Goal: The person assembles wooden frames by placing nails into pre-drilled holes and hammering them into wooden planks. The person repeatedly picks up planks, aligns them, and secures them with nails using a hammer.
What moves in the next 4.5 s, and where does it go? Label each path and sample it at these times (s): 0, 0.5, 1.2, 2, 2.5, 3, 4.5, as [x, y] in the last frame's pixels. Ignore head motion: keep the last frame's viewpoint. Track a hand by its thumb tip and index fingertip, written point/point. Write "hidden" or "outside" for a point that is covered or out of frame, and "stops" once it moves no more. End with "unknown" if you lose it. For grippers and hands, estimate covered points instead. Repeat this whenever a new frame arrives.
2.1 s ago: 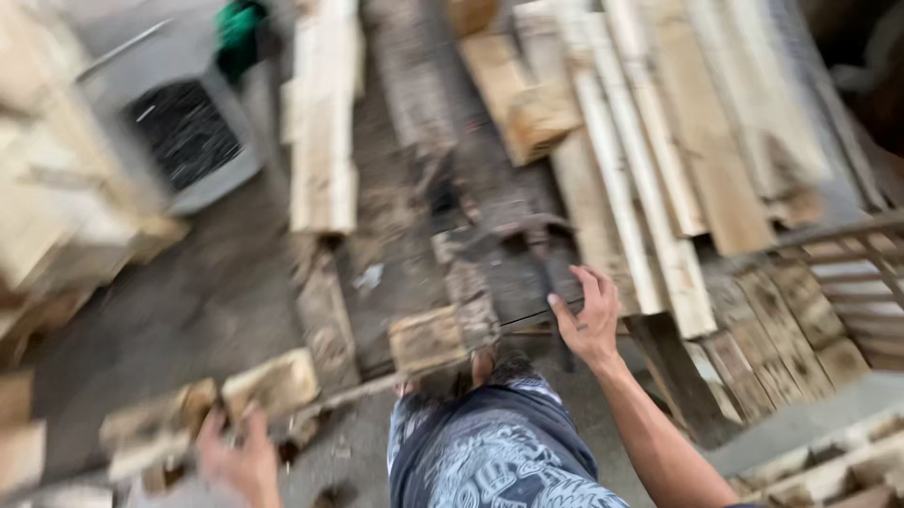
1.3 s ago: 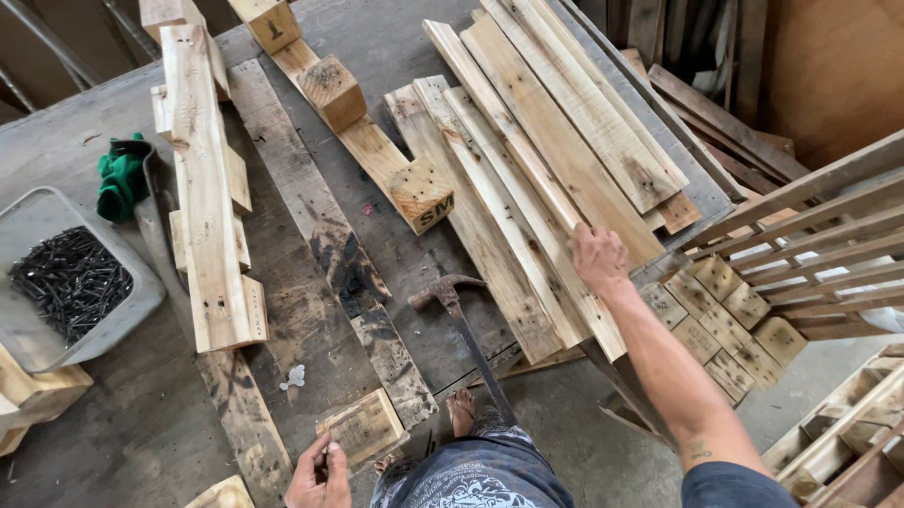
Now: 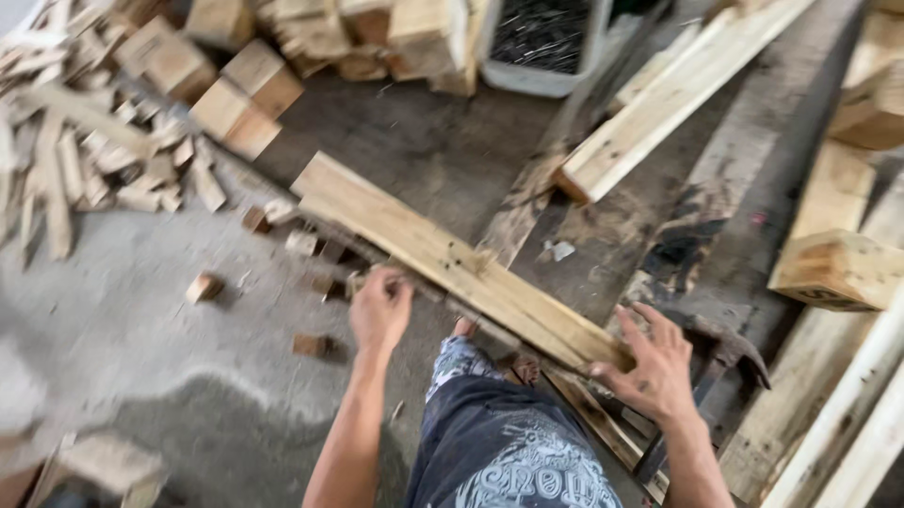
long pale wooden plank: [459, 265] [469, 274] [469, 274] [469, 274] [474, 274] [439, 257] [436, 253]
rusty claw hammer: [710, 378] [710, 390] [709, 405] [715, 383] [689, 380] [651, 356] [651, 351]
handful of dark nails: hidden hidden [540, 39] [467, 403] [459, 429] hidden [552, 321]
left hand: [406, 283]/[397, 275] [540, 68]/[533, 65] [550, 45]/[551, 35] [475, 418]/[484, 424] [450, 437]/[479, 445] [463, 305]/[487, 256] [557, 311]/[559, 308]
right hand: [590, 375]/[624, 318] [681, 394]/[727, 400] [678, 413]/[712, 436] [683, 404]/[716, 412] [637, 375]/[654, 373] [603, 353]/[619, 352] [599, 351]/[614, 350]

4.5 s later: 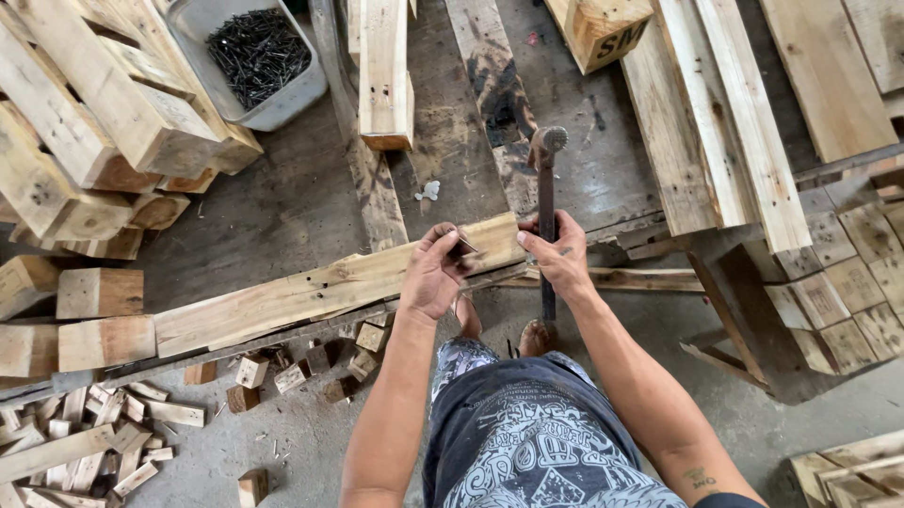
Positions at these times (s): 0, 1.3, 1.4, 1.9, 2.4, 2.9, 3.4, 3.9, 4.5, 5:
long pale wooden plank: [339, 286] [329, 289] [329, 289] [328, 288] [326, 288] [323, 288] [328, 282] [340, 272] [381, 258] [394, 248]
rusty claw hammer: [547, 198] [577, 279] [591, 276] [812, 375] [754, 343] [748, 317] [646, 311] [581, 258] [541, 245] [363, 268]
handful of dark nails: [462, 247] [494, 251] [494, 247] [447, 221] hidden hidden hidden hidden hidden hidden
left hand: [457, 236]/[457, 233] [507, 248]/[512, 242] [510, 248]/[513, 234] [473, 277]/[456, 224] [477, 277]/[460, 226] [477, 279]/[462, 231] [480, 270]/[462, 222] [484, 240]/[474, 217] [258, 351]/[210, 334] [300, 323]/[282, 295]
right hand: [520, 233]/[530, 223] [575, 307]/[587, 264] [589, 306]/[604, 266] [804, 361]/[795, 323] [808, 387]/[824, 343] [823, 396]/[832, 360] [578, 288]/[597, 274] [580, 285]/[587, 264] [513, 289]/[541, 278] [372, 289]/[375, 259]

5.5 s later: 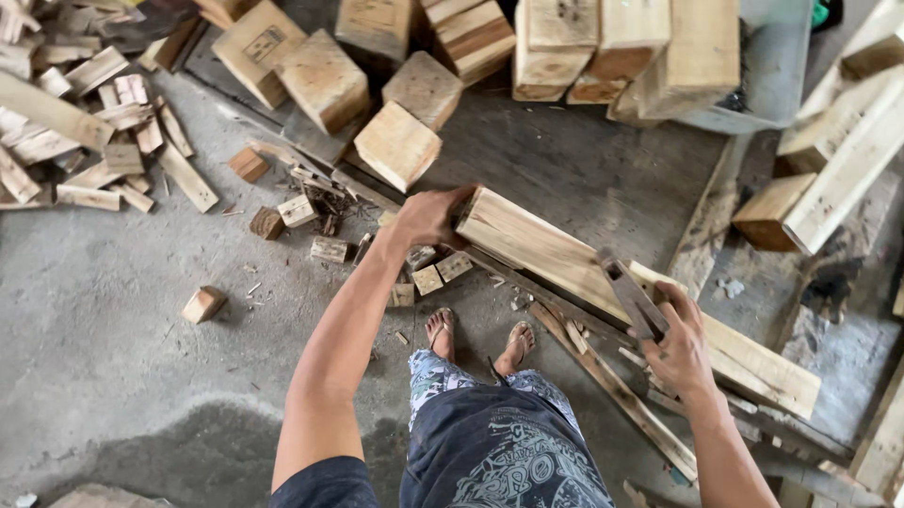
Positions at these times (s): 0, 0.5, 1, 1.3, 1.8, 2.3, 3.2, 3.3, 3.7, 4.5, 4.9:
rusty claw hammer: [638, 306] [648, 300] [651, 298] [636, 305] [623, 313] [607, 305] [618, 309] [642, 298] [633, 276] [571, 279] [585, 280]
handful of dark nails: hidden hidden hidden hidden [418, 255] [452, 221] [472, 232] [477, 228] [483, 232] [468, 213] [481, 191]
left hand: [463, 250]/[482, 182] [468, 244]/[486, 180] [477, 245]/[491, 184] [468, 241]/[461, 180] [409, 253]/[414, 245] [471, 225]/[470, 208] [480, 224]/[485, 221] [485, 225]/[487, 220] [481, 230]/[491, 219] [484, 220]/[490, 196] [510, 202]/[510, 188]
right hand: [643, 335]/[653, 303] [634, 329]/[658, 293] [636, 329]/[657, 299] [647, 332]/[653, 313] [649, 344]/[651, 319] [624, 331]/[640, 315] [629, 341]/[641, 325] [629, 331]/[652, 320] [574, 289]/[576, 295] [569, 316]/[584, 301] [578, 316]/[597, 313]

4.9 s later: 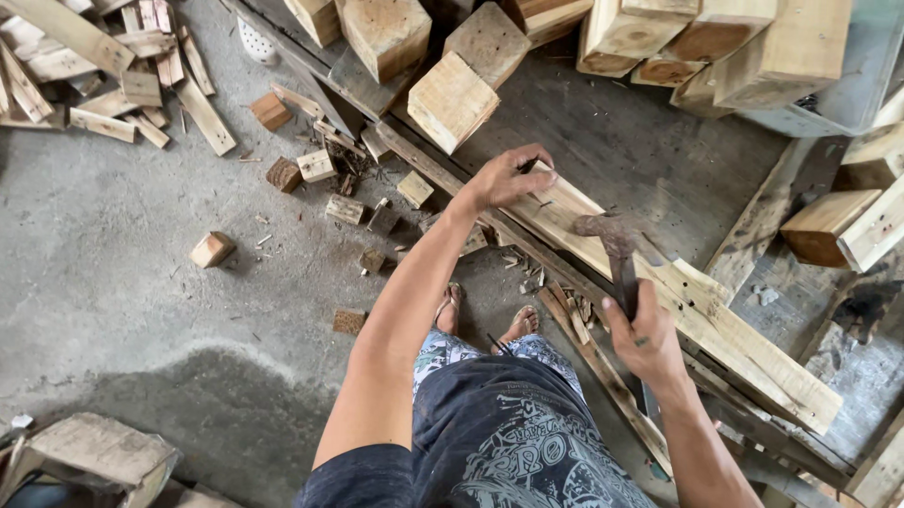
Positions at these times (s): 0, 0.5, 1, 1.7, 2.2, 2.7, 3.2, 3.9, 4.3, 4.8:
rusty claw hammer: [623, 271] [616, 336] [589, 327] [633, 354] [607, 339] [588, 340] [677, 349] [589, 271] [793, 410] [594, 263]
handful of dark nails: [527, 167] [533, 169] [536, 168] [549, 173] [558, 176] [543, 179] [527, 185] stops
left hand: [557, 181]/[556, 167] [559, 183]/[559, 174] [557, 180]/[557, 173] [567, 181]/[576, 173] [581, 196]/[582, 191] [569, 193]/[574, 185] [550, 195]/[558, 187] [546, 195]/[555, 183] [548, 190]/[559, 179] [554, 172]/[566, 153]
right hand: [610, 305]/[630, 305] [605, 357]/[616, 324] [599, 343]/[601, 316] [641, 377]/[636, 381] [621, 337]/[603, 341] [600, 330]/[580, 334] [664, 383]/[661, 360] [590, 302]/[597, 307] [592, 310]/[607, 305] [585, 288]/[613, 265]

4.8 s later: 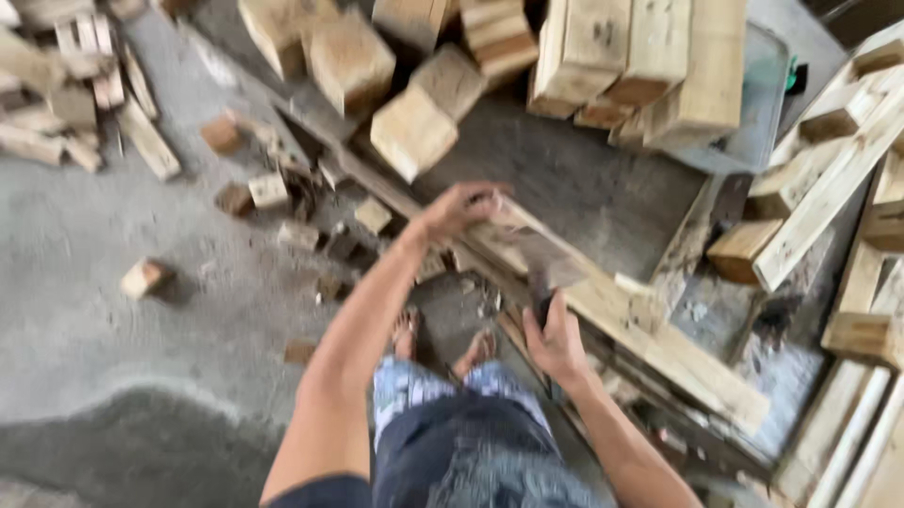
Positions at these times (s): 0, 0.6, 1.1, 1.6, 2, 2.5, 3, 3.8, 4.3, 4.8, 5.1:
long pale wooden plank: [619, 313] [650, 333] [650, 333] [650, 333] [650, 333] [650, 333] [650, 333] [629, 315] [605, 308] [631, 329] [620, 332]
rusty claw hammer: [541, 282] [613, 374] [598, 397] [516, 337] [525, 364] [574, 378] [570, 282] [802, 402] [707, 363] [549, 300] [587, 317]
handful of dark nails: [477, 204] [477, 202] [486, 211] [526, 232] [524, 224] [512, 232] [511, 228] hidden hidden hidden hidden
left hand: [502, 199]/[513, 182] [477, 212]/[474, 176] [498, 221]/[501, 214] [530, 228]/[529, 233] [531, 229]/[535, 231] [516, 233]/[528, 230] [516, 232]/[522, 233] [494, 207]/[496, 207] [495, 204]/[496, 207] [493, 210]/[496, 208] [479, 207]/[479, 205]
right hand: [533, 305]/[557, 284] [583, 394]/[594, 395] [570, 415]/[581, 416] [522, 356]/[528, 330] [533, 388]/[540, 354] [561, 408]/[569, 366] [560, 312]/[564, 310] [696, 354]/[702, 338] [642, 348]/[655, 336] [555, 321]/[562, 312] [565, 347]/[571, 344]

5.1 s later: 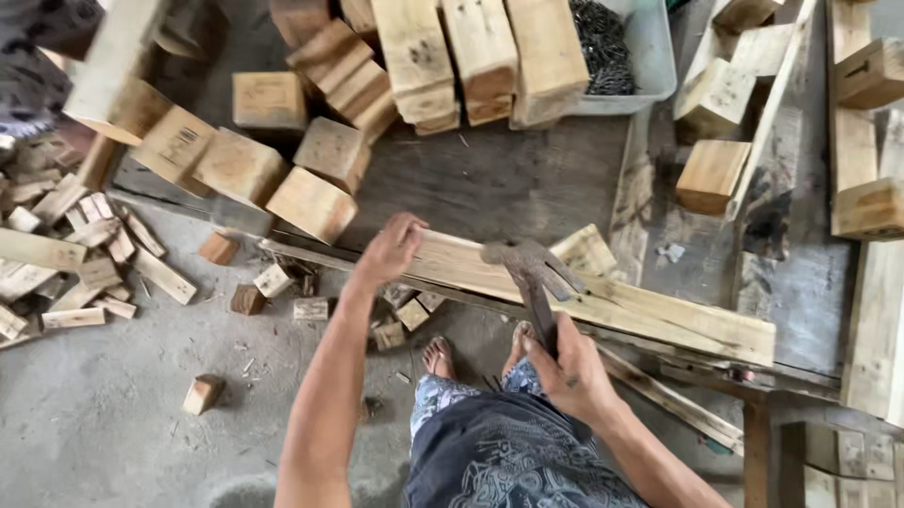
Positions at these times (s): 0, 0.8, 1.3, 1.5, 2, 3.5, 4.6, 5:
long pale wooden plank: [586, 299] [577, 308] [577, 308] [577, 308] [577, 308] [577, 308] [571, 296] [569, 291]
rusty claw hammer: [537, 299] [728, 389] [774, 444] [761, 438] [699, 476] [826, 419] outside outside
handful of dark nails: hidden hidden [579, 58] [619, 164] [588, 324] hidden hidden hidden
left hand: [415, 231]/[418, 230] [575, 73]/[574, 65] [584, 64]/[586, 57] [619, 168]/[620, 167] [608, 315]/[605, 307] [681, 308]/[698, 301] [621, 280]/[642, 268] [615, 277]/[635, 266]
right hand: [525, 337]/[533, 330] [684, 373]/[693, 360] [739, 465]/[751, 466] [724, 447]/[735, 449] [659, 477]/[669, 484] [797, 435]/[813, 434] outside [889, 453]/[885, 451]

